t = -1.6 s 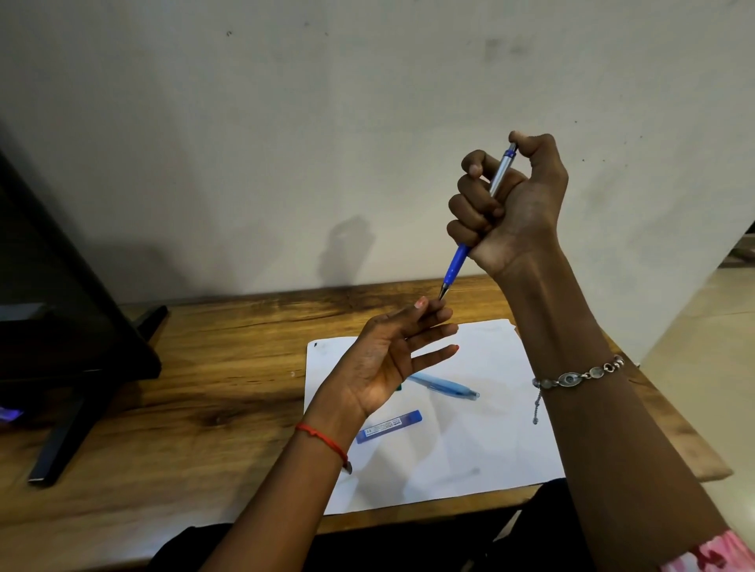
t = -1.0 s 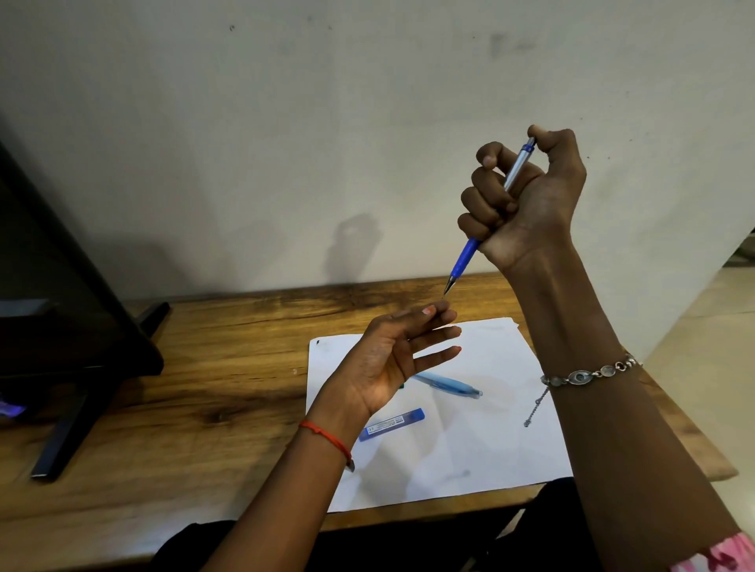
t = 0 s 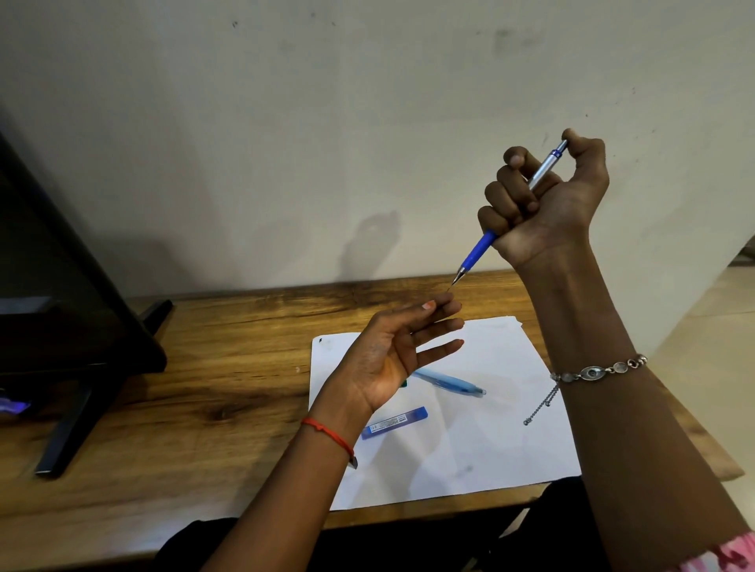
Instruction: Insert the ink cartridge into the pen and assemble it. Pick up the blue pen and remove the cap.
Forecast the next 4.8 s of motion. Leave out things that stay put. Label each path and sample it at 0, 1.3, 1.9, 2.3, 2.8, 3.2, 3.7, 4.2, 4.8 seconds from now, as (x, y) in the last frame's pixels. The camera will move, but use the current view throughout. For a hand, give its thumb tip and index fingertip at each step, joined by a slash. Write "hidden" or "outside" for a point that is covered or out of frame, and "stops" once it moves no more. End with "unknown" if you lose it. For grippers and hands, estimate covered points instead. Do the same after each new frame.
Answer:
blue and silver mechanical pencil: (510, 212) (443, 245) (436, 297) (440, 332) (433, 347) stops
light blue mechanical pencil: (436, 377) (436, 377) (436, 377) (436, 377) (436, 377) (436, 377) (436, 377) (447, 325) (425, 300)
small translucent blue pencil cap: (480, 392) (480, 392) (480, 392) (480, 392) (480, 392) (480, 392) (480, 392) (469, 331) (456, 254)
left hand: (434, 306)/(458, 301) (395, 291)/(407, 261) (382, 312)/(388, 292) (353, 333)/(359, 320) (363, 333)/(369, 327) (371, 332)/(377, 328) (382, 330)/(383, 325) (431, 333)/(423, 306) (418, 305)/(426, 289)
right hand: (556, 139)/(517, 168) (479, 216)/(467, 224) (455, 306)/(449, 307) (452, 334)/(452, 330) (448, 347)/(449, 336) (443, 341)/(442, 331) (432, 363)/(435, 352) (442, 330)/(443, 328) (458, 246)/(444, 248)

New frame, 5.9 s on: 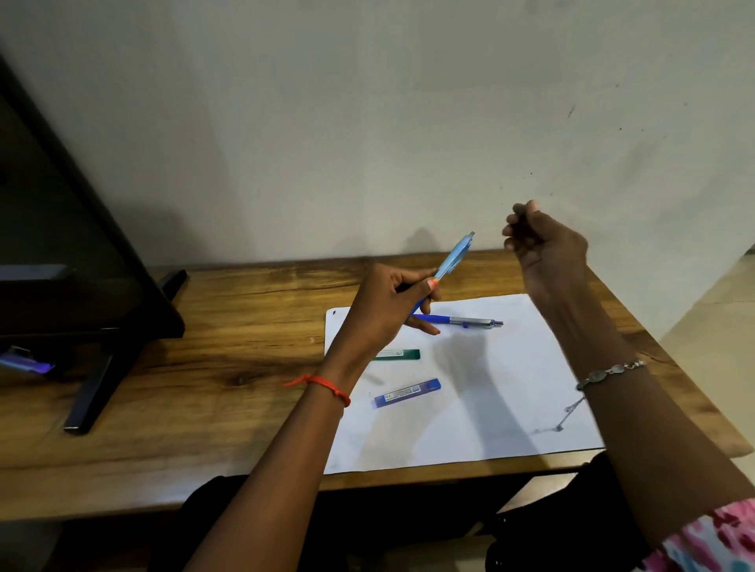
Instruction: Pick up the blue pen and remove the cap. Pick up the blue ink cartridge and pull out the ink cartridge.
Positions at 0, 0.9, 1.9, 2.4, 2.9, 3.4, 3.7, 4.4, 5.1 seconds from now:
light blue mechanical pencil: (438, 277) (440, 284) (426, 293) (415, 329) (415, 341) (421, 342) stops
small translucent blue pencil cap: hidden hidden (483, 350) (501, 341) stops
blue lead refill case: (407, 393) (407, 393) (407, 393) (407, 393) (407, 393) (407, 393) (407, 393) (420, 309) (423, 311)
small blue refill case cap: (433, 384) (433, 384) (433, 384) (433, 384) (433, 384) (433, 384) (433, 385) (441, 290) (440, 289)
left hand: (432, 280)/(444, 281) (436, 288)/(446, 283) (421, 292)/(427, 283) (412, 326)/(417, 318) (411, 332)/(411, 321) (422, 340)/(420, 337) (418, 339)/(415, 339) (425, 294)/(444, 311) (430, 297)/(442, 307)
right hand: (523, 206)/(510, 212) (492, 228)/(488, 230) (485, 340)/(473, 337) (467, 324)/(460, 314) (467, 323)/(460, 317) (468, 344)/(464, 342) (440, 389)/(434, 377) (448, 301)/(441, 291) (439, 282)/(434, 287)

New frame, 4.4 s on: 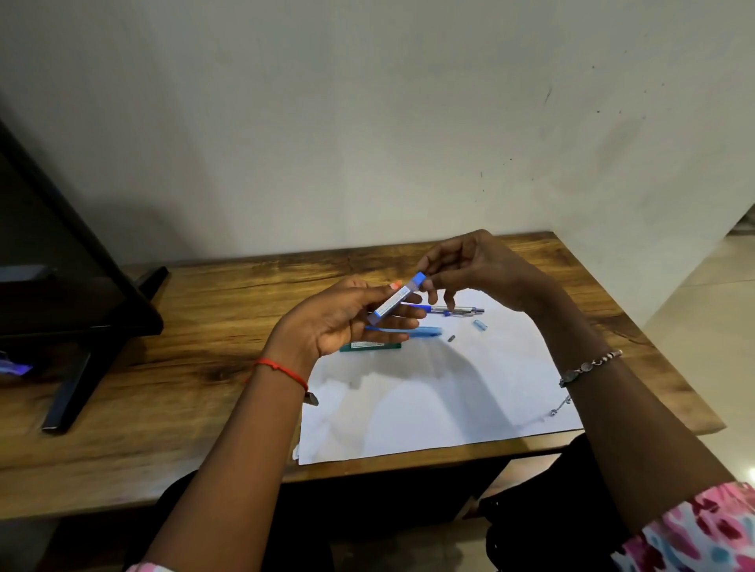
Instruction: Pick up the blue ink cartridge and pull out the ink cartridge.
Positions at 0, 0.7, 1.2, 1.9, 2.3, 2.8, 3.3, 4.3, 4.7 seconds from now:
blue lead refill case: (396, 298) (400, 300) (392, 305) (380, 308) (376, 310) (376, 312) (378, 304) (378, 284) (390, 285)
small blue refill case cap: (419, 278) (418, 278) (427, 280) (423, 313) (423, 313) (425, 317) (442, 298) hidden hidden
thin pencil lead: hidden hidden hidden hidden hidden hidden hidden (432, 239) (415, 248)
left hand: (401, 283)/(420, 299) (407, 286)/(419, 296) (400, 291)/(412, 296) (387, 299)/(390, 305) (384, 304)/(391, 311) (386, 304)/(391, 311) (388, 292)/(401, 298) (378, 271)/(398, 265) (389, 272)/(404, 267)
right hand: (425, 289)/(417, 279) (417, 271)/(412, 275) (427, 271)/(419, 276) (408, 309)/(403, 313) (410, 311)/(397, 315) (409, 313)/(398, 317) (404, 280)/(407, 292) (443, 212)/(442, 234) (416, 229)/(420, 246)

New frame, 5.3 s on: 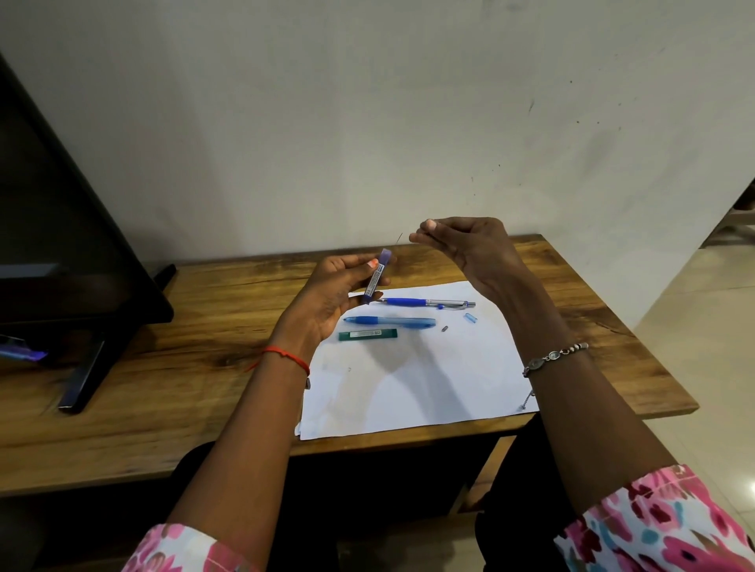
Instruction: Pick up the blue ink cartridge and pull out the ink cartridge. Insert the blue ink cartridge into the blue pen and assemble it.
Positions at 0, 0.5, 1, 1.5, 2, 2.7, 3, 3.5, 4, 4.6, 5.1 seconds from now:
light blue mechanical pencil: (390, 321) (390, 321) (390, 321) (390, 321) (390, 321) (390, 321) (390, 321) (390, 321) (403, 321) (396, 268) (393, 264)
blue lead refill case: (376, 277) (379, 280) (383, 283) (383, 286) (393, 331) (393, 354) stops
small blue refill case cap: hidden (405, 245) (398, 260) (397, 264) (410, 313) (417, 347) stops
thin pencil lead: (399, 239) hidden hidden hidden hidden hidden (407, 288) (414, 276) (419, 252) (425, 221) (419, 213)
left hand: (378, 262)/(391, 256) (383, 265)/(392, 263) (387, 272)/(394, 268) (386, 275)/(394, 274) (380, 276)/(384, 273) (397, 295)/(403, 292) (395, 291)/(402, 285) (397, 292)/(399, 287) (407, 310)/(404, 306) (394, 261)/(395, 259) (393, 255)/(393, 249)
right hand: (430, 227)/(421, 223) (406, 247)/(402, 241) (401, 258)/(397, 249) (402, 265)/(392, 256) (416, 308)/(410, 304) (410, 274)/(411, 280) (414, 276)/(414, 276) (420, 262)/(423, 264) (439, 248)/(437, 247) (439, 204)/(439, 198) (432, 198)/(433, 187)

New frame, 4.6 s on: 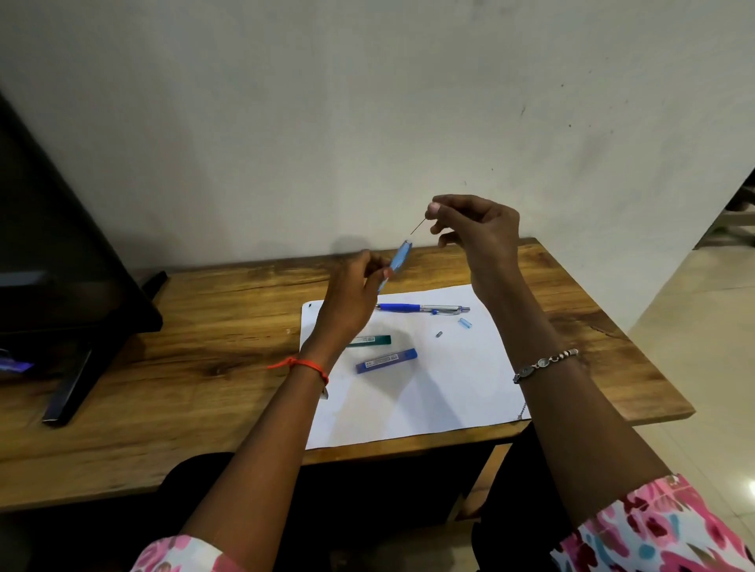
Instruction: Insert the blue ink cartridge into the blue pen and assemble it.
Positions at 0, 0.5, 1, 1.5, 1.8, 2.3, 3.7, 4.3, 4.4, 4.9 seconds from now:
tiny gray eraser plug: (439, 334) (439, 334) (439, 334) (439, 334) (440, 335) (415, 227) (416, 237) (420, 251) (421, 251) (416, 237)
right hand: (431, 209)/(431, 203) (424, 204)/(425, 193) (407, 219)/(406, 207) (441, 327)/(440, 319) (440, 337)/(441, 319) (421, 230)/(412, 213) (420, 240)/(414, 224) (425, 254)/(422, 241) (425, 255)/(423, 242) (448, 290)/(452, 285)

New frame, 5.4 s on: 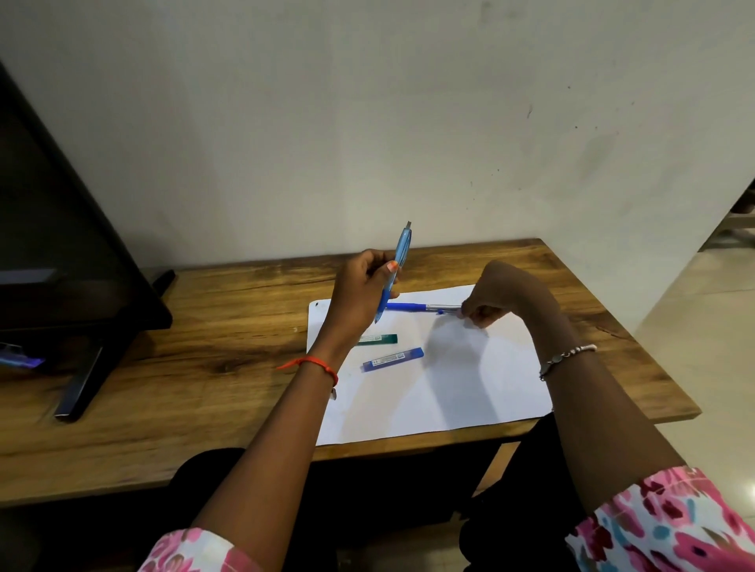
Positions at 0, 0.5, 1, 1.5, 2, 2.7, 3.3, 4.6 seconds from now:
light blue mechanical pencil: (393, 272) (397, 274) (398, 278) (400, 277) (407, 268) (478, 194) (481, 192) (486, 184)
small translucent blue pencil cap: (470, 321) (425, 216) (414, 227) (415, 230) (416, 217) (517, 124) (516, 120) (525, 115)
left hand: (390, 259)/(397, 258) (395, 261)/(399, 257) (397, 264)/(401, 262) (399, 262)/(403, 261) (404, 254)/(408, 250) (431, 261)/(449, 267) (431, 261)/(460, 268) (409, 254)/(444, 267)
right hand: (464, 319)/(473, 311) (429, 215)/(428, 203) (418, 221)/(417, 209) (422, 225)/(413, 220) (420, 215)/(405, 215) (506, 116)/(494, 144) (503, 113)/(480, 136) (526, 104)/(471, 155)

